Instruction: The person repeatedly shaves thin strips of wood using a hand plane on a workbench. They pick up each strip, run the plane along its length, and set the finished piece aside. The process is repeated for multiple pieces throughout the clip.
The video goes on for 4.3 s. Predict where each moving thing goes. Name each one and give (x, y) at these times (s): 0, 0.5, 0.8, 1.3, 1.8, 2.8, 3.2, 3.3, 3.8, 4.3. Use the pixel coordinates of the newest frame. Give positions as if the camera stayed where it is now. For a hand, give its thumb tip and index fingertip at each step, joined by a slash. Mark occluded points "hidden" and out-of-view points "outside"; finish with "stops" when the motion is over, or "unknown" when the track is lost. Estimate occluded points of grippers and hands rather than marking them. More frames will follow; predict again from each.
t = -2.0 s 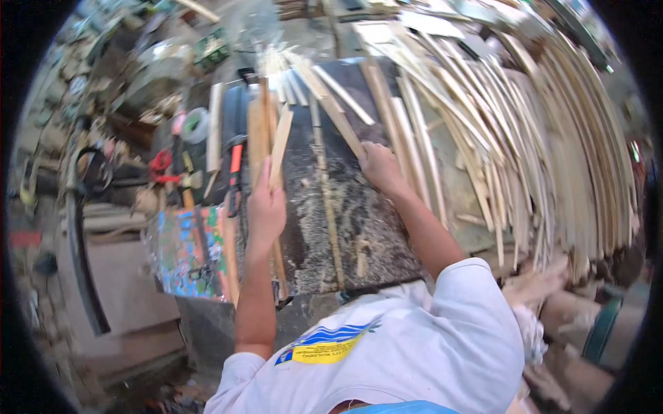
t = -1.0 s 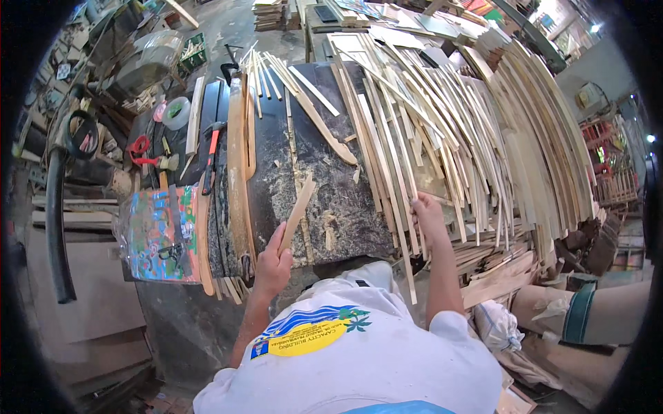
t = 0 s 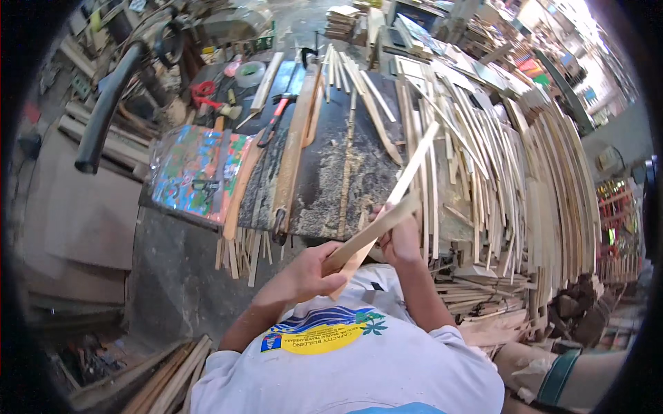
short notched wooden push stick: (371, 234) (282, 327) (289, 347) (279, 336) (252, 322) (250, 271) (253, 250) (256, 239) (263, 229) (278, 260)
long wide pale wood strip: (399, 191) (317, 236) (316, 254) (295, 237) (300, 207) (302, 185) (301, 181) (303, 174) (304, 163) (304, 157)
left hand: (345, 279)/(347, 254) (273, 356)/(270, 350) (283, 374)/(284, 366) (279, 359)/(278, 355) (273, 344)/(273, 343) (268, 296)/(269, 294) (271, 277)/(273, 276) (273, 267)/(275, 267) (277, 260)/(279, 258) (274, 302)/(267, 275)
right hand: (389, 203)/(385, 204) (326, 179)/(333, 171) (336, 194)/(349, 184) (303, 191)/(307, 187) (307, 172)/(310, 169) (306, 162)/(311, 164) (305, 160)/(311, 163) (306, 152)/(313, 155) (301, 178)/(309, 180) (305, 159)/(312, 160)

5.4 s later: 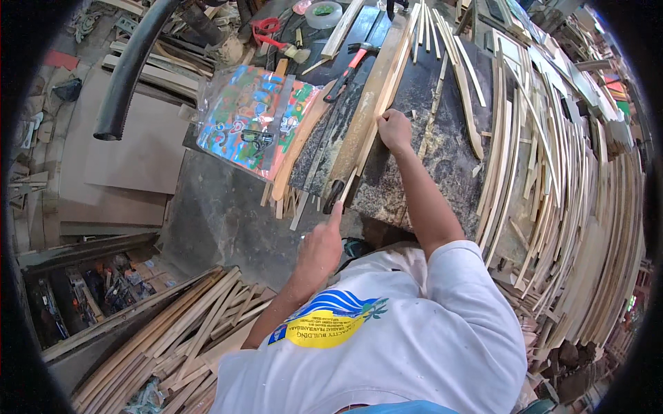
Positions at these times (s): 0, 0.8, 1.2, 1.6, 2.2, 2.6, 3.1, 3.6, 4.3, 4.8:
short notched wooden push stick: (344, 195) (346, 188) (355, 164) (371, 115) (386, 76) (399, 26) (414, 90) (383, 136) (360, 177) (334, 240)
curved wooden push stick: (468, 114) (401, 151) (407, 126) (417, 87) (424, 60) (446, 75) (450, 89) stops
long wide pale wood strip: (388, 93) (388, 89) (395, 67) (405, 34) (428, 0) hidden hidden hidden hidden hidden
long thin pale wood strip: (543, 129) (543, 129) (543, 129) (543, 129) (543, 129) (543, 129) (533, 121) (518, 136) (461, 152) (373, 176)
left hand: (333, 234)/(333, 207) (331, 229)/(334, 202) (344, 198)/(345, 173) (361, 142)/(361, 122) (375, 91)/(376, 80) (382, 49)/(387, 29) (396, 119)/(396, 92) (365, 173)/(364, 142) (356, 222)/(353, 207) (330, 275)/(329, 269)
right hand: (378, 120)/(382, 120) (418, 186)/(418, 173) (421, 160)/(419, 153) (429, 111)/(427, 109) (429, 74)/(428, 73) (453, 105)/(456, 107) (538, 150)/(537, 147) (519, 148)/(515, 143) (463, 154)/(457, 151) (373, 167)/(376, 155)

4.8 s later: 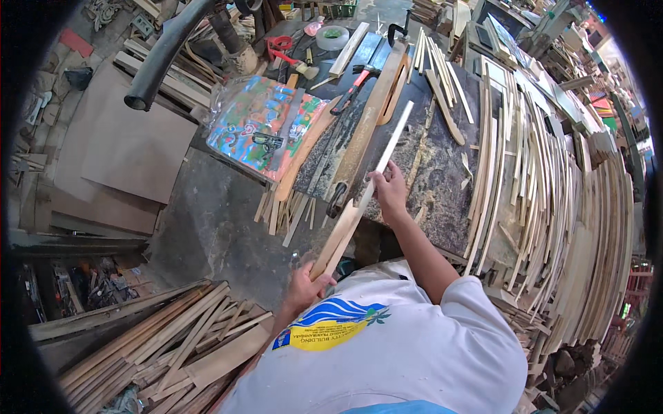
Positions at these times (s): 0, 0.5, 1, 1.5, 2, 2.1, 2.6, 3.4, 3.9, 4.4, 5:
short notched wooden push stick: (335, 241) (330, 252) (334, 228) (336, 205) (329, 217) (329, 228) (331, 231) (335, 226) (342, 205) (347, 197) (348, 194)
curved wooden push stick: (443, 109) (443, 109) (443, 109) (443, 109) (443, 109) (443, 109) (443, 109) (443, 109) (443, 109) (439, 99) (399, 155)
long thin pale wood strip: (375, 178) (357, 178) (365, 157) (368, 148) (371, 142) (372, 139) (375, 133) (376, 131) (383, 116) (384, 110) (385, 111)
left hand: (331, 275)/(329, 270) (324, 281)/(317, 270) (334, 257)/(317, 240) (341, 236)/(320, 221) (315, 253)/(311, 230) (313, 264)/(312, 238) (318, 267)/(318, 242) (320, 262)/(320, 237) (331, 241)/(330, 215) (334, 235)/(335, 208) (336, 230)/(336, 205)
right hand: (373, 174)/(376, 164) (362, 168)/(368, 167) (370, 152)/(372, 153) (365, 160)/(369, 164) (372, 146)/(376, 148) (373, 144)/(377, 146) (374, 138)/(378, 138) (369, 149)/(373, 150) (374, 138)/(376, 139) (444, 125)/(448, 120) (413, 187)/(410, 182)

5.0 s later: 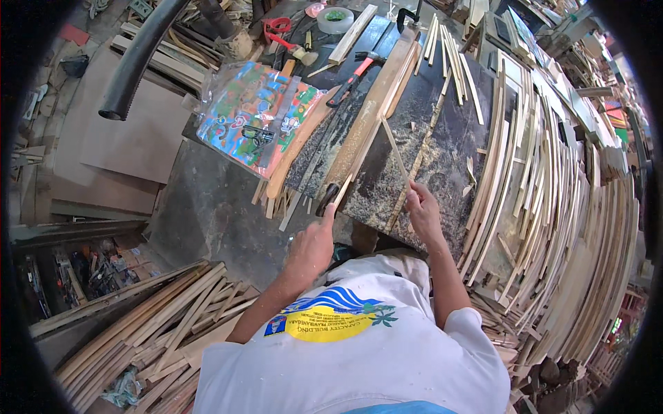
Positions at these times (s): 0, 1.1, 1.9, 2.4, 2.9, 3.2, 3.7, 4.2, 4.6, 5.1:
short notched wooden push stick: (340, 196) (372, 126) (394, 83) (428, 67) (422, 129) (404, 147) (330, 177) (298, 202) (302, 204) (323, 229)
curved wooden push stick: (398, 155) (421, 98) (432, 73) (450, 107) stops
long thin pale wood strip: (384, 109) (407, 57) (435, 22) hidden hidden hidden hidden hidden hidden hidden
medium pale wood strip: hidden hidden hidden hidden (525, 150) (520, 155) (388, 164) (364, 154) (366, 150) (370, 138)
left hand: (324, 233)/(327, 206) (359, 151)/(360, 132) (383, 95)/(382, 89) (409, 84)/(412, 67) (400, 149)/(403, 129) (380, 172)/(383, 152) (317, 214)/(314, 191) (292, 239)/(287, 217) (292, 242)/(288, 220) (302, 263)/(306, 235)
right hand: (410, 190)/(408, 183) (432, 119)/(425, 118) (434, 80)/(431, 81) (482, 138)/(483, 141) (514, 172)/(516, 176) (510, 175)/(505, 174) (361, 219)/(375, 204) (357, 174)/(369, 166) (360, 164)/(365, 159) (366, 149)/(370, 147)

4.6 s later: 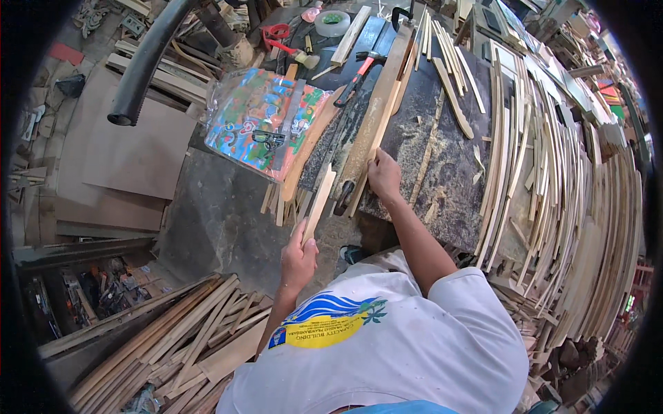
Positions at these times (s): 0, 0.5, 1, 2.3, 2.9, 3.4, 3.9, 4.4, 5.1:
short notched wooden push stick: (318, 204) (341, 228) (350, 205) (356, 192) (370, 156) (377, 134) (383, 114) (387, 107) (394, 79)
curved wooden push stick: (453, 99) (453, 99) (453, 99) (410, 137) (415, 113) (416, 112) (420, 105) (424, 83) (427, 63)
medium pale wood strip: (375, 147) (380, 134) (386, 115) (391, 105) (399, 86) (402, 74) (406, 59) (410, 53) (419, 34)
left hand: (312, 243)/(306, 221) (323, 264)/(325, 235) (340, 250)/(339, 219) (345, 232)/(344, 205) (360, 189)/(357, 165) (367, 167)/(364, 144) (375, 141)/(372, 121) (377, 132)/(375, 114) (386, 94)/(384, 85)
right hand: (370, 161)/(375, 156) (375, 146)/(379, 144) (377, 137)/(382, 133) (422, 167)/(422, 156) (426, 138)/(425, 128) (427, 138)/(425, 129) (433, 128)/(431, 122) (435, 101)/(432, 98) (432, 75)/(430, 73)

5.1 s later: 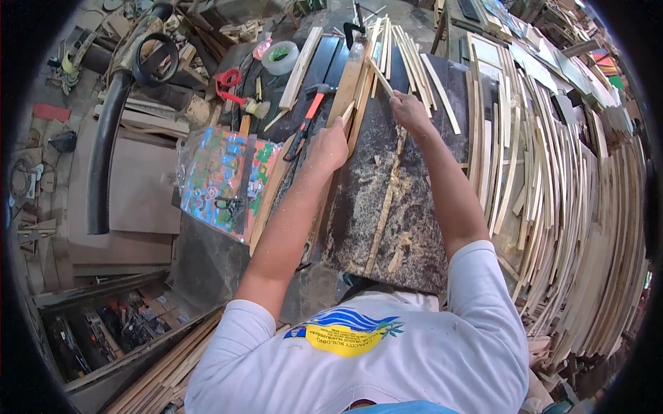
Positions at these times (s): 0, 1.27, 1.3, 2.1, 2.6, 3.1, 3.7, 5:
short notched wooden push stick: (346, 116) (373, 191) (371, 192) (342, 221) (288, 249) (311, 260) (322, 221) (326, 194)
curved wooden push stick: (385, 85) (428, 137) (428, 137) (428, 137) (428, 137) (428, 137) (428, 137) (370, 160)
short pale wood strip: hidden (506, 111) (505, 110) (399, 165) (335, 184) (337, 174) (345, 149) (343, 132)
left hand: (337, 136)/(336, 124) (356, 223)/(359, 210) (355, 224)/(358, 211) (327, 261)/(331, 246) (291, 293)/(292, 281) (301, 296)/(297, 271) (313, 262)/(313, 233) (318, 231)/(317, 204)
right hand: (393, 97)/(394, 93) (500, 138)/(501, 139) (499, 139)/(500, 140) (397, 221)/(401, 200) (333, 218)/(339, 203) (338, 187)/(344, 183) (342, 172)/(347, 167) (396, 182)/(389, 175)

